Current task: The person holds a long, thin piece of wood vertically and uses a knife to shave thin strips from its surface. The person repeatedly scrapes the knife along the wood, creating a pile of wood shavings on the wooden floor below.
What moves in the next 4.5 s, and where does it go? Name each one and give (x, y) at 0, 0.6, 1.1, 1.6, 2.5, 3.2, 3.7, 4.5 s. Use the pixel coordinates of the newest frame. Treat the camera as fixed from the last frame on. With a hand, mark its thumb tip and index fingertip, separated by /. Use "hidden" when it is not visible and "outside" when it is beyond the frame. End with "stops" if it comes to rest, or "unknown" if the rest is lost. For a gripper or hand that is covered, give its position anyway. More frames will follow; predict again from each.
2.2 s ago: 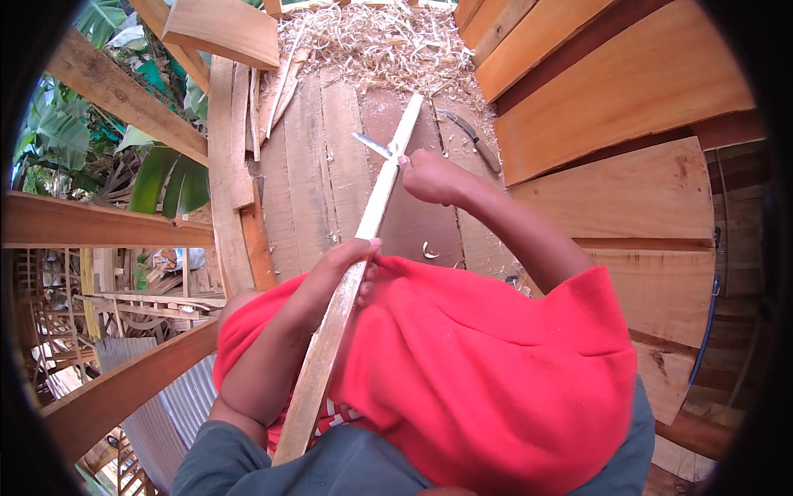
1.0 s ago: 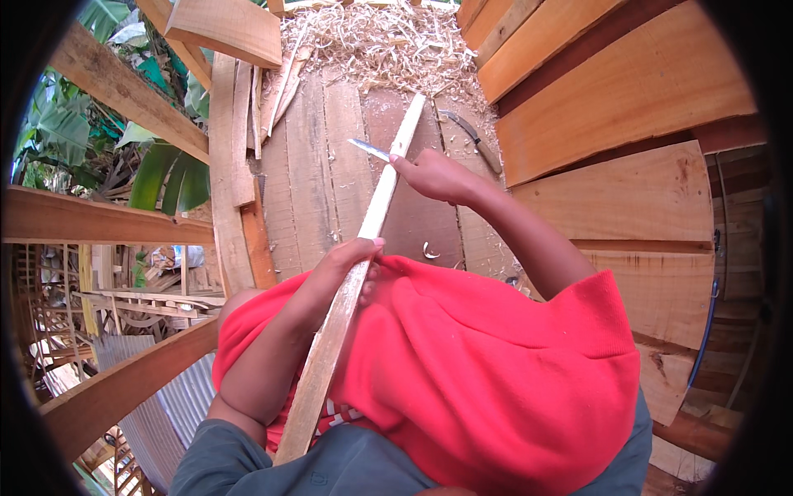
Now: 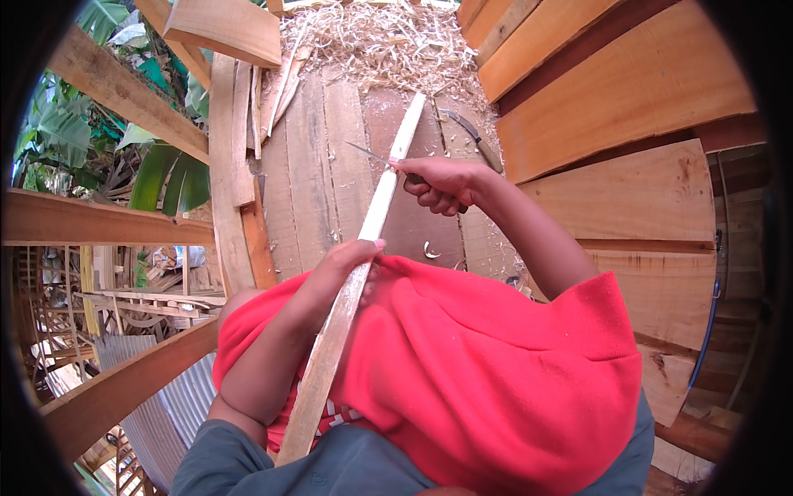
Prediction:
long pale wooden stick: (359, 267) (359, 267) (356, 268) (356, 269) (355, 271) (353, 267) (345, 266) (342, 257)
straight-bladed knife: (388, 162) (386, 165) (380, 165) (381, 169) (361, 213) (412, 144) (366, 204) (349, 190)
left hand: (380, 242)/(379, 260) (379, 243)/(378, 259) (378, 241)/(375, 258) (377, 240)/(376, 259) (375, 239)/(376, 256) (373, 237)/(373, 254) (352, 230)/(375, 247) (337, 228)/(370, 243)
right hand: (393, 162)/(432, 182) (390, 167)/(433, 184) (386, 170)/(429, 200) (383, 171)/(430, 192) (372, 214)/(423, 174) (411, 145)/(414, 145) (396, 184)/(409, 213) (381, 163)/(404, 182)

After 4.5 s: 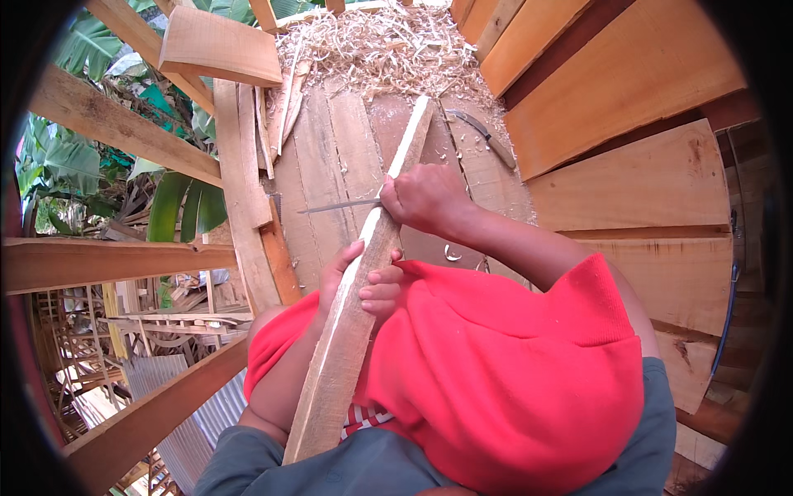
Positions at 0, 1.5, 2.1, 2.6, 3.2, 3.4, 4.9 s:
straight-bladed knife: (367, 201) (401, 139) (399, 154) (404, 125) (410, 116) (380, 143) (418, 179)
left hand: (357, 243)/(391, 255) (368, 241)/(391, 257) (371, 241)/(396, 258) (362, 239)/(390, 253) (362, 237)/(384, 253) (357, 236)/(380, 252) (364, 235)/(408, 260)
right hand: (396, 172)/(420, 188) (420, 130)/(438, 145) (415, 135)/(433, 145) (422, 112)/(439, 129) (414, 110)/(434, 125) (400, 126)/(417, 136) (436, 193)/(454, 205)

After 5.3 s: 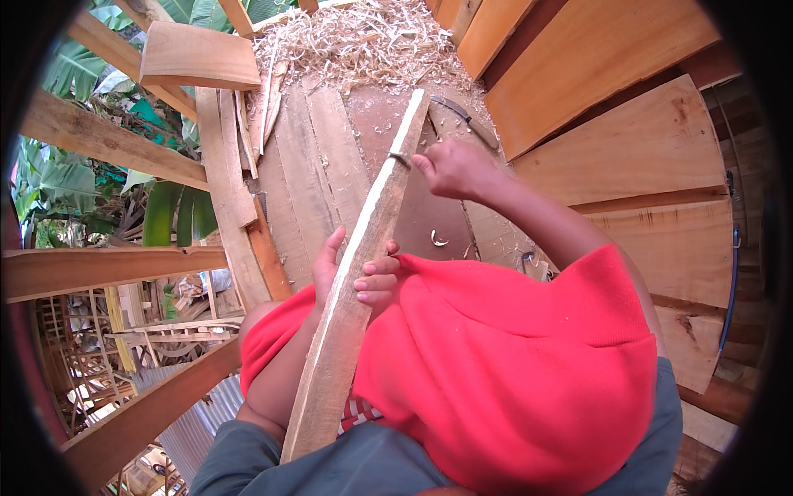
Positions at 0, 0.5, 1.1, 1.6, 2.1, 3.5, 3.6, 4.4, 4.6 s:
long pale wooden stick: (354, 267) (354, 264) (355, 266) (359, 265) (349, 270) (394, 277) (395, 275) (382, 269) (381, 270)
straight-bladed knife: (399, 157) (373, 179) (392, 143) (412, 120) (390, 136) (425, 169) (451, 139) (448, 122) (442, 120)
left hand: (341, 226)/(386, 245) (341, 229)/(385, 246) (345, 230)/(388, 246) (346, 228)/(388, 245) (352, 244)/(382, 254) (383, 281)/(411, 293) (383, 280)/(414, 291) (358, 277)/(405, 280) (358, 276)/(407, 280)
right hand: (415, 163)/(435, 175) (398, 164)/(421, 169) (406, 147)/(427, 149) (423, 123)/(441, 129) (406, 140)/(427, 146) (450, 158)/(458, 164) (464, 145)/(472, 152) (453, 133)/(463, 145) (451, 128)/(461, 138)

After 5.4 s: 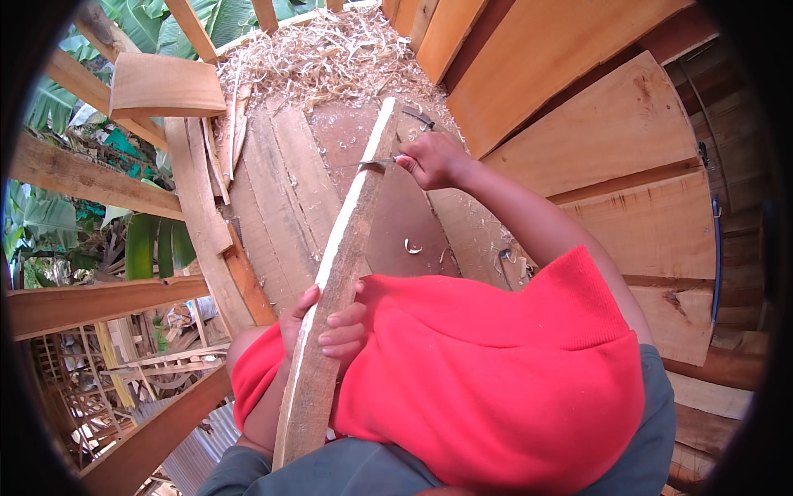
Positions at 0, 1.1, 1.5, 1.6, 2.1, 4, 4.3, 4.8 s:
straight-bladed knife: (373, 165) (349, 172) (371, 135) (382, 126) (371, 141) (366, 171) (374, 151) (365, 157)
left hand: (309, 288)/(360, 286) (303, 293)/(356, 291) (303, 293)/(354, 291) (306, 291)/(357, 288) (305, 297)/(353, 295) (336, 305)/(351, 306) (337, 304)/(352, 306) (330, 311)/(346, 308)
right hand: (397, 163)/(414, 166) (375, 176)/(390, 177) (384, 136)/(401, 142) (392, 128)/(409, 137) (393, 123)/(412, 129) (390, 163)/(408, 165) (389, 150)/(407, 150) (379, 156)/(398, 157)

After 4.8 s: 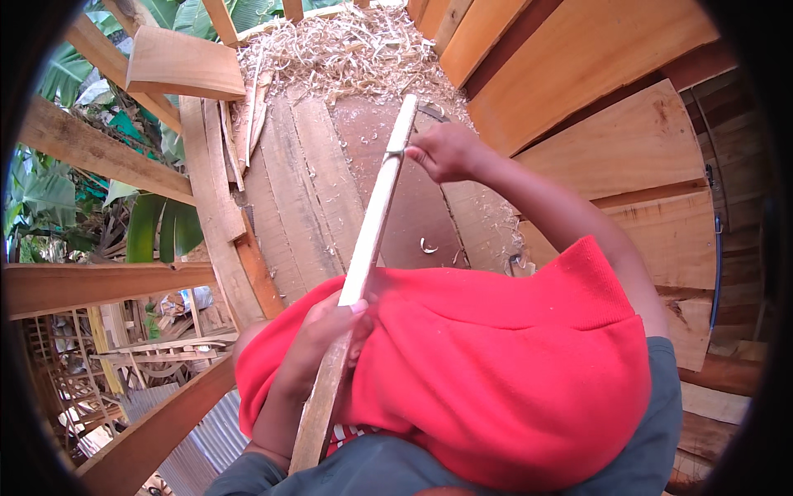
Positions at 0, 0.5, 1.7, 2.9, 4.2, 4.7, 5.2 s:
long pale wooden stick: (357, 277) (363, 279) (367, 214) (277, 260) stops
straight-bladed knife: (394, 153) (436, 113) (433, 128) (363, 156) (375, 126) (403, 110) (411, 98)
left hand: (361, 304)/(374, 303) (364, 298)/(380, 297) (373, 213)/(386, 220) (271, 260)/(303, 254) stops
right hand: (409, 153)/(427, 156) (454, 113)/(467, 122) (449, 148)/(451, 146) (383, 156)/(383, 147) (399, 128)/(396, 120) (422, 122)/(421, 111) (426, 115)/(425, 103)

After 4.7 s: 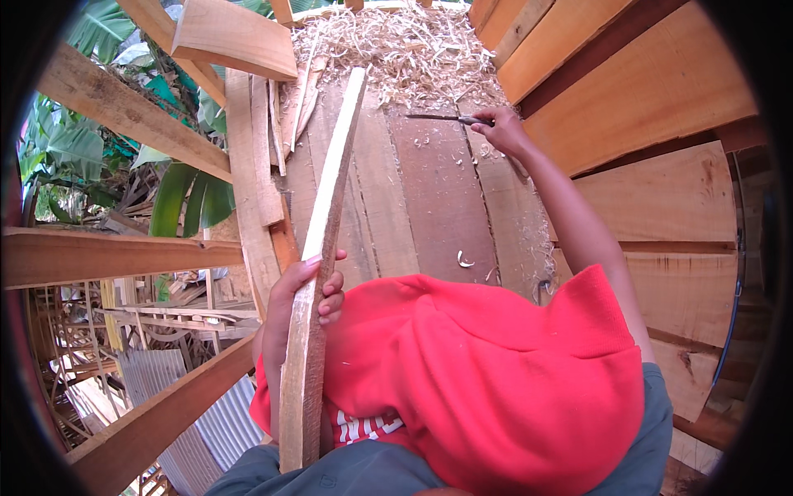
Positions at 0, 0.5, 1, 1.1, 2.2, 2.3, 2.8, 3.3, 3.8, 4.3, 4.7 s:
straight-bladed knife: (454, 118) (462, 107) (467, 117) (468, 116) (504, 156) (495, 184) (496, 187) (501, 171) (518, 144) (520, 124) (515, 133)
right hand: (471, 133)/(471, 122) (476, 127)/(476, 114) (484, 131)/(483, 119) (485, 135)/(482, 125) (514, 150)/(500, 145) (514, 165)/(500, 164) (517, 169)/(502, 172) (522, 154)/(508, 153) (531, 133)/(523, 136) (529, 113)/(526, 117) (520, 122)/(523, 125)

